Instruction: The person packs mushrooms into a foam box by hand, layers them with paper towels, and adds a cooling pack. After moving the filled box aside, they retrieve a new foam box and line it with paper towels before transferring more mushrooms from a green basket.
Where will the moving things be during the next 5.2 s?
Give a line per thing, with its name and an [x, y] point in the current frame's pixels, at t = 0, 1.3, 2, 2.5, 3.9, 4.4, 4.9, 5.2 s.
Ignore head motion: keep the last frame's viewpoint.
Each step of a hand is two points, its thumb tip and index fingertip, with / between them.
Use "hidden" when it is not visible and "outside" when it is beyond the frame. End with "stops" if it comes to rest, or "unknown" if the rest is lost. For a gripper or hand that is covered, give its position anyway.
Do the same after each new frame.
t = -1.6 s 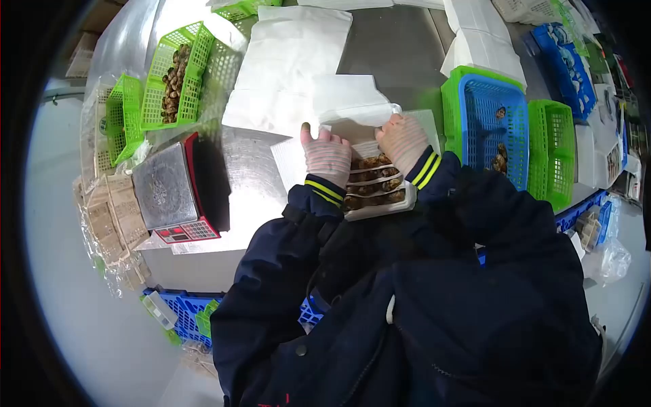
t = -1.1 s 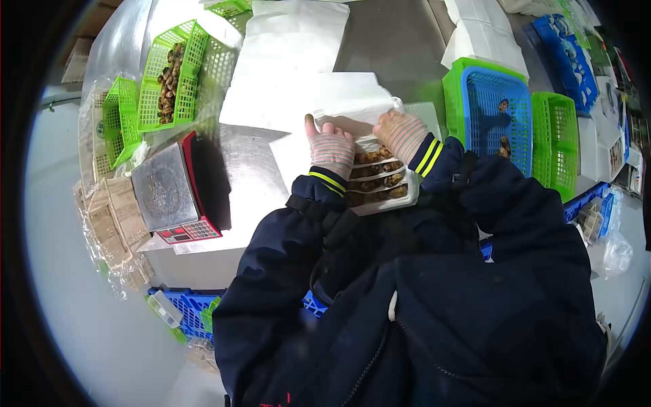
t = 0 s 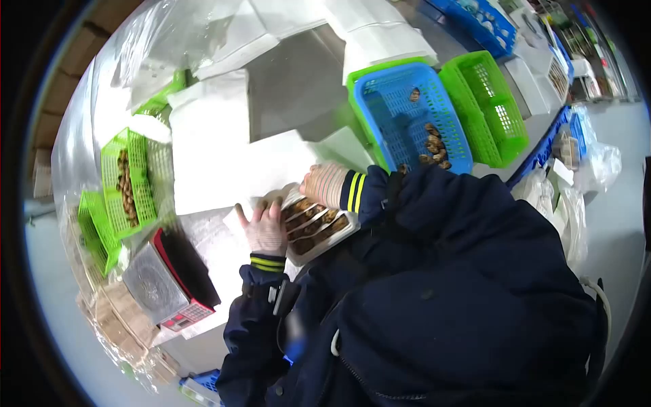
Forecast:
brown mushroom: hidden [432, 157] [422, 147] [328, 162] hidden hidden hidden hidden
brown mushroom: hidden hidden hidden hidden [430, 148] [324, 169] [313, 185] [312, 187]
left hand: [279, 217]/[279, 199] [294, 205]/[289, 197] [271, 219]/[275, 206] [280, 217]/[274, 202] [296, 199]/[295, 189] [289, 206]/[293, 192] stops
right hand: [316, 194]/[314, 190] [431, 161]/[433, 155] [420, 151]/[417, 135] [328, 172]/[314, 149] [431, 151]/[434, 141] [315, 180]/[316, 165] [314, 185]/[312, 177] [318, 191]/[315, 185]

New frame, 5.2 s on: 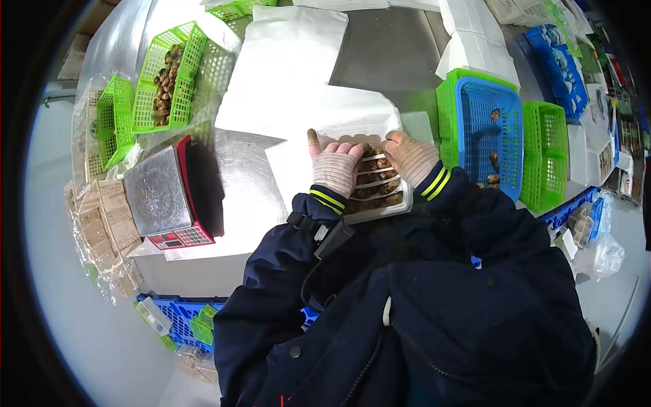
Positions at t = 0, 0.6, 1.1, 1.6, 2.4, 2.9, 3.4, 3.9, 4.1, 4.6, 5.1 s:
brown mushroom: hidden hidden hidden hidden [486, 152] [464, 138] [358, 142] hidden hidden hidden hidden
left hand: [359, 156]/[363, 145] [334, 142]/[332, 141] [335, 142]/[334, 139] [332, 159]/[342, 149] [375, 146]/[376, 136] [331, 156]/[338, 142] [335, 160]/[341, 143] [345, 156]/[353, 134] [347, 153]/[354, 137] [349, 147]/[351, 132] [352, 150]/[358, 134]
right hand: [391, 157]/[390, 149] [379, 123]/[383, 124] [384, 139]/[383, 135] [406, 148]/[404, 134] [488, 152]/[483, 155] [462, 138]/[460, 123] [365, 141]/[366, 134] [414, 154]/[408, 135] [511, 179]/[511, 177] [486, 173]/[486, 163] [473, 167]/[479, 164]

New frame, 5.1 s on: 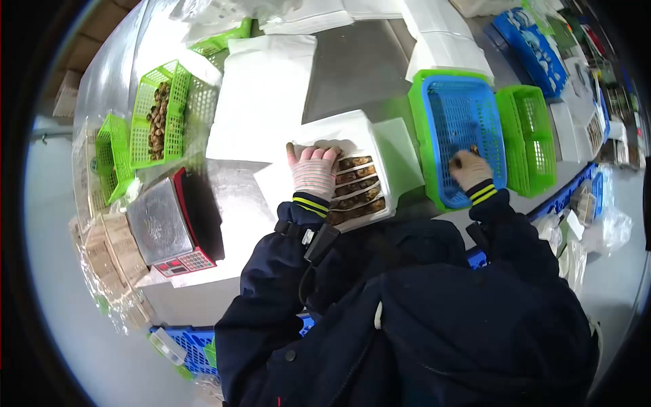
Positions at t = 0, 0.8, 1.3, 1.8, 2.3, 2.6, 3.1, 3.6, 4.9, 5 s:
brown mushroom: [456, 163] [355, 151] [354, 150] [354, 150] hidden hidden hidden hidden hidden hidden
brown mushroom: hidden hidden hidden hidden hidden hidden hidden hidden [477, 164] [475, 144]
left hand: [331, 164]/[334, 149] [329, 162]/[331, 147] [305, 154]/[294, 137] [305, 161]/[292, 141] [313, 159]/[300, 154] [312, 160]/[313, 145] [312, 167]/[318, 155] [378, 192]/[384, 166] [310, 161]/[308, 146] [309, 165]/[309, 150]
right hand: [453, 163]/[459, 160] [362, 151]/[358, 144] [364, 134]/[359, 122] [358, 145]/[361, 134] [354, 150]/[350, 130] [351, 153]/[347, 138] [354, 152]/[352, 149] [470, 150]/[468, 138] [474, 166]/[483, 165] [471, 144]/[476, 145]

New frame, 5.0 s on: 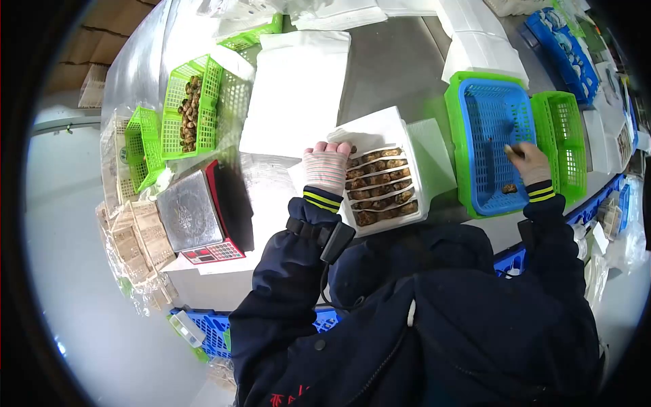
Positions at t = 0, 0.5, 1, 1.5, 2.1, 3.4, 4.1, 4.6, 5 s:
white paper towel liner: [366, 129] [366, 129] [366, 129] [366, 129] [366, 129] [366, 129] [368, 131] [372, 142] [373, 146]
brown mushroom: [512, 151] [369, 147] [370, 147] [368, 147] [368, 147] hidden hidden hidden hidden
brown mushroom: [510, 188] hidden hidden hidden [508, 181] [391, 140] [386, 142] hidden hidden
left hand: [345, 163]/[345, 148] [339, 162]/[342, 150] [340, 174]/[339, 149] [347, 176]/[342, 149] [364, 185]/[365, 165] [366, 159]/[368, 145] [343, 143]/[336, 135] [344, 164]/[342, 147] [329, 153]/[315, 140]
right hand: [507, 151]/[512, 152] [372, 148]/[374, 141] [385, 150]/[382, 143] [499, 145]/[493, 136] [504, 189]/[507, 178] [399, 139]/[401, 135] [391, 133]/[393, 119] [399, 123]/[399, 109] [397, 126]/[398, 118]

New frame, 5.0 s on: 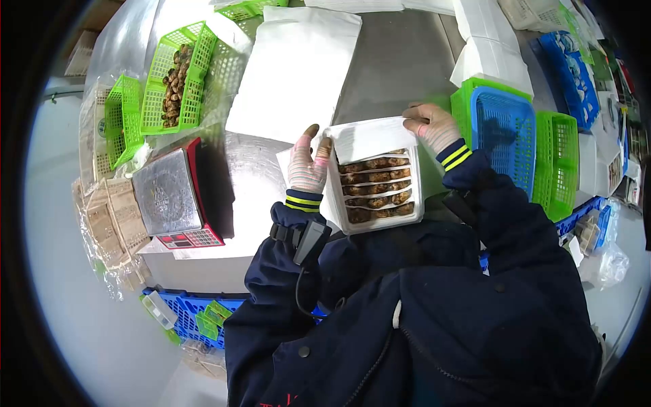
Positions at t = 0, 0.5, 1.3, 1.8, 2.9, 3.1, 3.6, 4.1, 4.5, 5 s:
white foam box: [374, 176] [374, 176] [374, 176] [374, 176] [374, 176] [374, 176] [374, 176] [375, 174] [393, 183] [428, 181]
white paper towel liner: [373, 139] [373, 143] [375, 139] [376, 135] [369, 133] [369, 133] [369, 131] [384, 128] [421, 133] [467, 130]
left hand: [329, 143]/[315, 127] [346, 153]/[338, 155] [350, 155]/[352, 138] [348, 146]/[353, 136] [346, 150]/[344, 134] [344, 151]/[338, 134] [349, 159]/[337, 135] [310, 176]/[330, 164] [322, 198]/[337, 176] [364, 187]/[393, 180]
right hand: [405, 124]/[406, 115] [410, 138]/[408, 128] [401, 138]/[405, 134] [399, 134]/[403, 118] [391, 144]/[390, 129] [391, 143]/[393, 129] [391, 150]/[402, 127] [406, 181]/[417, 170] [434, 200]/[440, 197] [467, 222]/[472, 212]

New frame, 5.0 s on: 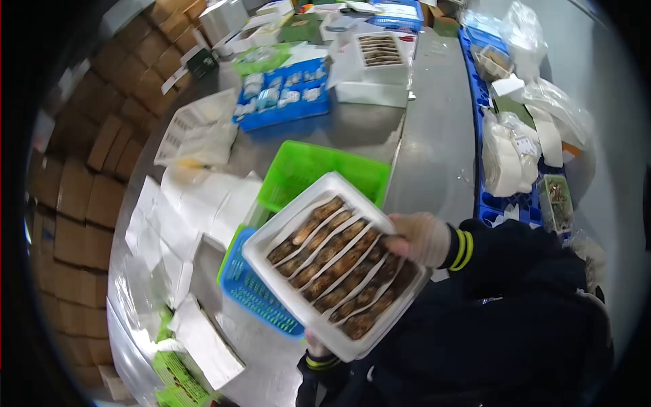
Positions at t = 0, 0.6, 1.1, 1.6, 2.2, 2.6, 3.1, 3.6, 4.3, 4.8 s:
white foam box: [336, 266] [383, 197] [368, 122] [333, 121] [333, 121] hidden hidden hidden hidden hidden
white paper towel liner: [296, 214] [387, 172] [369, 101] [343, 99] hidden hidden hidden hidden hidden hidden
left hand: [314, 322]/[331, 293] [313, 246]/[322, 240] [303, 212]/[310, 212] [347, 158]/[352, 161] [414, 80]/[416, 87] [432, 52]/[432, 57] [444, 38]/[443, 41] [463, 33]/[460, 28] [463, 32]/[461, 30] [459, 34]/[457, 33]
right hand: [385, 244]/[383, 234] [401, 205]/[401, 202] [383, 126]/[385, 129] [361, 118]/[363, 122] [428, 80]/[426, 85] [459, 73]/[458, 76] [475, 60]/[474, 62] [488, 67]/[488, 70] [479, 73]/[480, 75] [467, 86]/[468, 87]

